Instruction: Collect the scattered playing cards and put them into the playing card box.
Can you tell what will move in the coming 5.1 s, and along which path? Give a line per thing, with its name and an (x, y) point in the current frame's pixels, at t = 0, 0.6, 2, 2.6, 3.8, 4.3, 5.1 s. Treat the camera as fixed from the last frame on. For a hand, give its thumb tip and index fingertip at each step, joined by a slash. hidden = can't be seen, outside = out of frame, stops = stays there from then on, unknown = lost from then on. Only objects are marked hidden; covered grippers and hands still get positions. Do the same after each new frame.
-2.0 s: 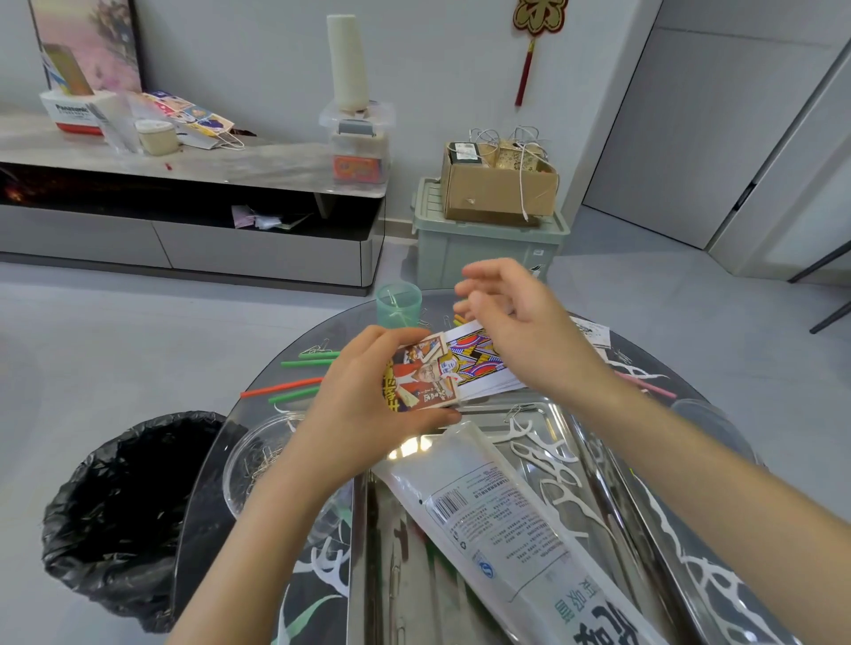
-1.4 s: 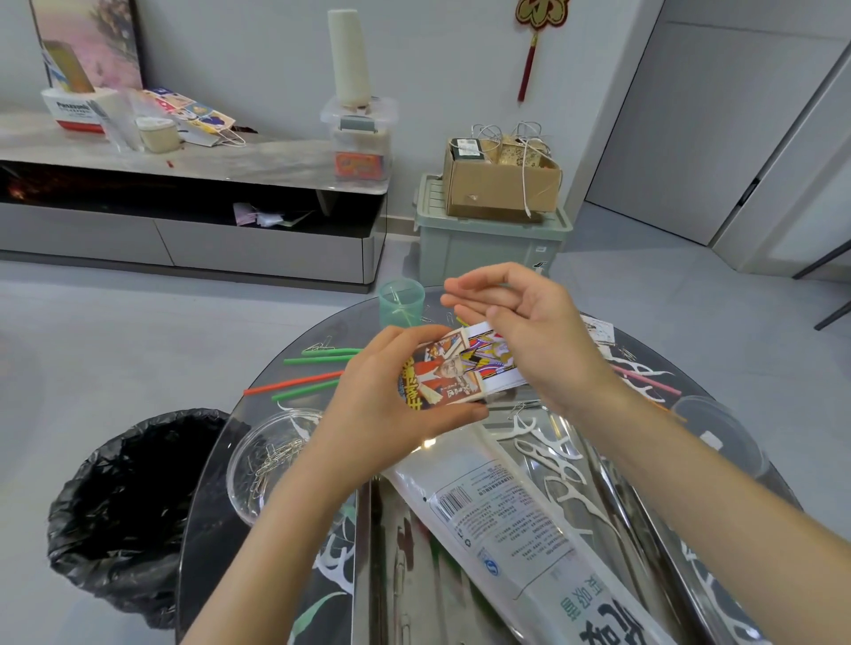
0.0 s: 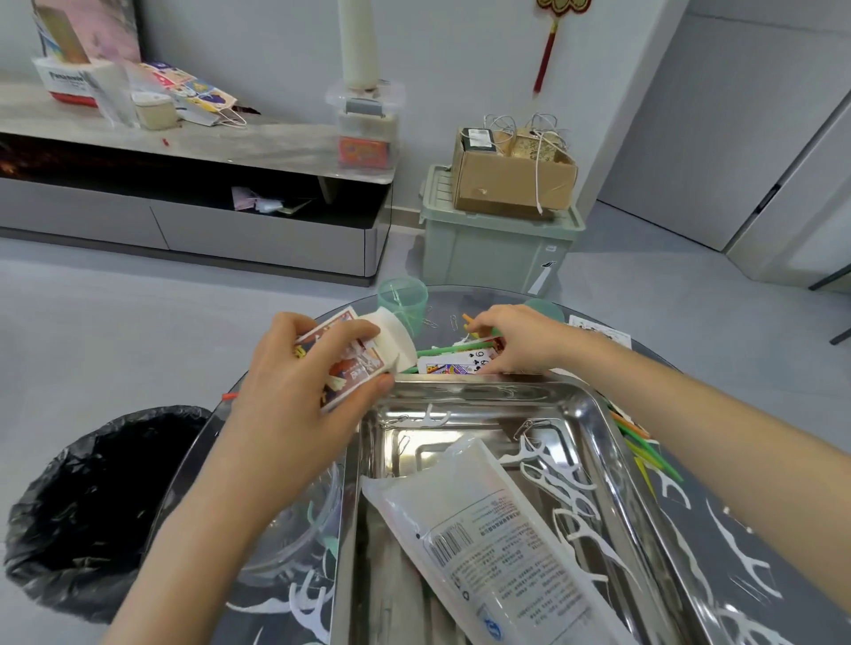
playing card box: (343, 356) (334, 357) (448, 474) (492, 558) (546, 593) (525, 571) (534, 592)
queen of clubs card: (455, 362) (493, 353) (585, 500) (659, 516) (658, 605) (621, 550) hidden
orange picture card: hidden (542, 355) (643, 522) (760, 625) outside (701, 621) outside
left hand: (389, 385)/(379, 329) (381, 387)/(372, 329) (510, 516)/(498, 429) (548, 610)/(561, 453) outside/(588, 498) outside/(594, 475) outside/(612, 493)
right hand: (472, 372)/(468, 328) (511, 350)/(507, 344) (636, 513)/(623, 506) (722, 548)/(725, 504) (682, 564)/(655, 553) (647, 524)/(676, 545) outside/(579, 586)

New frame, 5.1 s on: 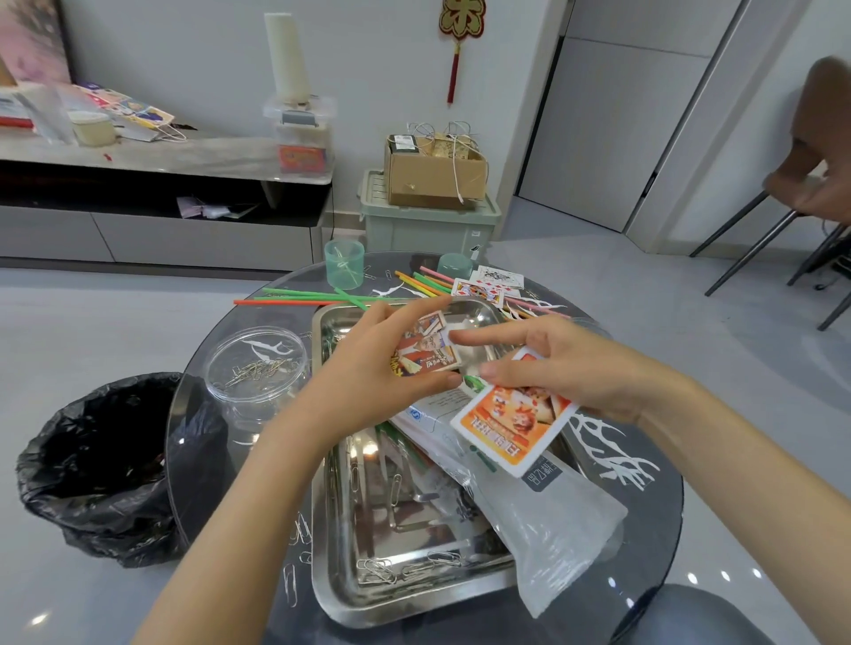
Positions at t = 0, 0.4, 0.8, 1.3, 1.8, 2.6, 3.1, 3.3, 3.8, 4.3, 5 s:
playing card box: (423, 346) (424, 348) (429, 342) (426, 340) (437, 355) (428, 330) (416, 315) (406, 304) (386, 291) (393, 302) (388, 304)
orange picture card: (515, 414) (519, 323) (503, 319) (497, 332) (507, 340) hidden hidden hidden hidden hidden hidden
king of diamonds cards: (477, 291) (477, 291) (477, 291) (477, 291) (477, 291) (477, 291) (477, 291) (477, 291) (476, 274) (472, 243) (456, 255)
left hand: (464, 376)/(459, 291) (463, 370)/(468, 307) (472, 377)/(436, 275) (465, 373)/(430, 286) (479, 394)/(457, 304) (463, 361)/(437, 294) (453, 331)/(444, 289) (435, 306)/(430, 281) (411, 311)/(399, 243) (429, 318)/(402, 278) (422, 323)/(397, 276)
right hand: (472, 369)/(443, 333) (512, 289)/(502, 290) (506, 277)/(499, 282) (493, 288)/(488, 297) (475, 306)/(470, 317) (463, 306)/(442, 287) (486, 264)/(458, 281) (505, 264)/(500, 279) (465, 300)/(470, 275) (457, 267)/(456, 249) (441, 274)/(435, 264)

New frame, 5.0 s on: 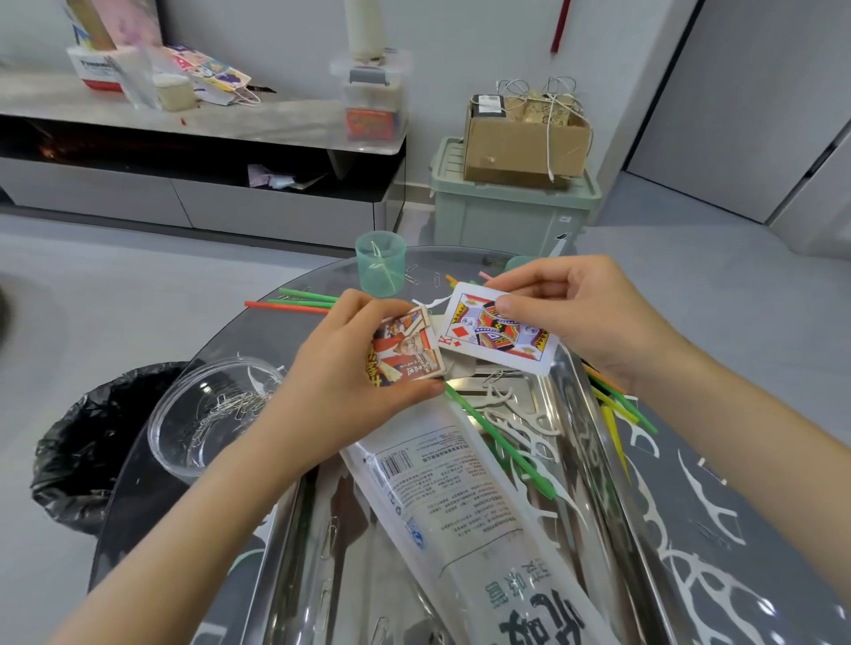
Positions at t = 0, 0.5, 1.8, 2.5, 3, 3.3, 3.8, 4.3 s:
playing card box: (404, 350) (410, 356) (463, 357) (478, 320) (480, 317) (475, 315) (433, 377) (331, 485)
joker card bunch: hidden hidden hidden (592, 293) (591, 291) (599, 271) (649, 323) outside
left hand: (449, 389)/(427, 306) (451, 398)/(430, 312) (506, 392)/(506, 330) (506, 349)/(509, 304) (509, 344)/(511, 300) (505, 344)/(509, 297) (493, 426)/(447, 304) (440, 539)/(418, 407)
right hand: (492, 309)/(485, 292) (481, 316)/(471, 301) (549, 245)/(532, 241) (567, 319)/(580, 289) (571, 310)/(567, 286) (600, 287)/(620, 299) (580, 309)/(551, 284) (467, 462)/(398, 450)

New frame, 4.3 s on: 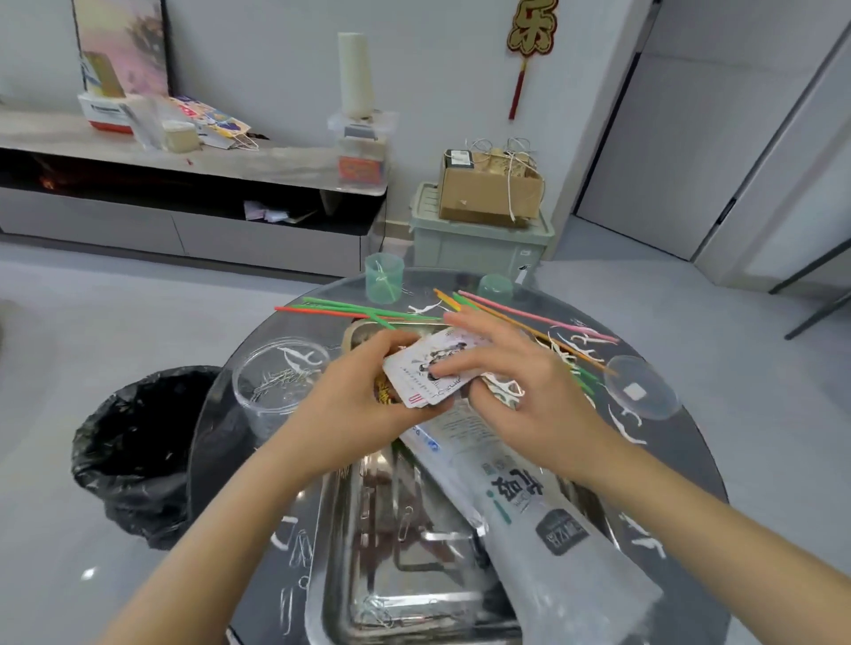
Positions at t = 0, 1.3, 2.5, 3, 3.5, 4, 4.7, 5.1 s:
playing card box: (390, 384) (442, 390) (456, 406) (457, 403) (466, 404) (463, 395) (453, 390) (443, 383)
joker card bunch: (433, 367) (529, 374) (532, 373) (532, 370) (526, 375) hidden hidden hidden
left hand: (458, 402)/(438, 343) (477, 429)/(453, 347) (502, 453)/(481, 366) (499, 446)/(483, 361) (518, 440)/(491, 359) (509, 431)/(487, 361) (491, 415)/(485, 350) (476, 388)/(445, 372)
right hand: (468, 376)/(429, 365) (548, 347)/(535, 319) (548, 338)/(535, 310) (559, 341)/(550, 311) (549, 347)/(532, 318) (492, 363)/(458, 343) (489, 383)/(469, 359) (471, 373)/(471, 364)

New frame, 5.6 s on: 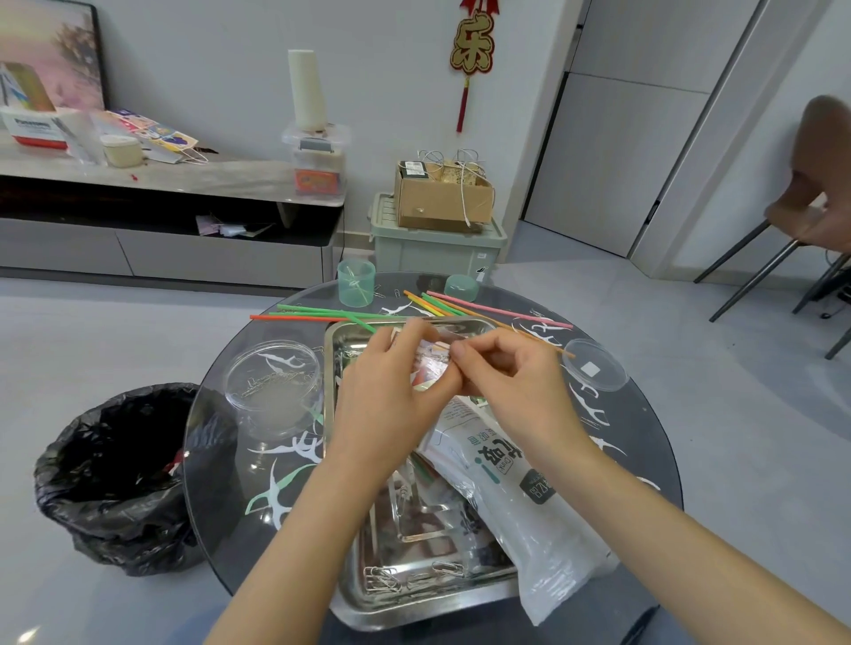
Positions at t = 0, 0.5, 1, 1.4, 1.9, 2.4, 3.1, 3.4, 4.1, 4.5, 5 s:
playing card box: (429, 364) (448, 376) (443, 379) (444, 368) (457, 371) (458, 369) (464, 366) (462, 368) (448, 369) (448, 360) (537, 382)
left hand: (457, 359)/(441, 345) (454, 337)/(445, 307) (453, 342)/(454, 310) (490, 384)/(455, 361) (493, 397)/(458, 361) (493, 390)/(463, 346) (495, 392)/(464, 357) (495, 395)/(461, 358) (484, 391)/(446, 366) (475, 364)/(450, 342) (547, 395)/(496, 301)
right hand: (451, 347)/(447, 353) (477, 334)/(485, 327) (462, 330)/(453, 324) (448, 344)/(441, 337) (458, 342)/(450, 337) (460, 338)/(450, 326) (476, 336)/(472, 335) (473, 339)/(472, 336) (461, 351)/(453, 354) (466, 354)/(450, 330) (565, 358)/(563, 356)

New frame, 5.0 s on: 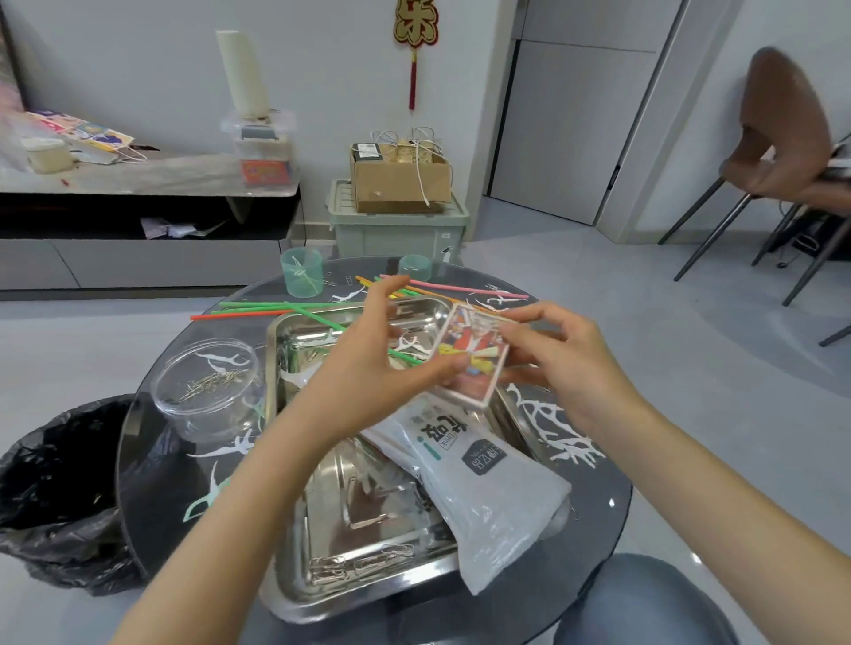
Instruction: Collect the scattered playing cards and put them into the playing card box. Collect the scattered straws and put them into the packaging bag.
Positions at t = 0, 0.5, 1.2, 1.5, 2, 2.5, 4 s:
playing card box: (469, 354) (596, 395) (585, 381) stops
green straw: (339, 327) (339, 327) (339, 327) (355, 334) (379, 302) (524, 369) (637, 192)
white straw packaging bag: (449, 442) (449, 442) (449, 442) (449, 442) (444, 428) (452, 432) (424, 278)
left hand: (469, 366)/(422, 276) (453, 370)/(447, 351) (385, 369)/(382, 351) (347, 376)/(361, 344) (392, 446)/(405, 358) (427, 468)/(493, 409) (447, 291)/(438, 212)
right hand: (500, 327)/(499, 325) (619, 369)/(603, 366) (492, 352)/(480, 340) (391, 344)/(385, 337) (407, 327)/(395, 319) (565, 401)/(550, 388) (843, 127)/(699, 131)

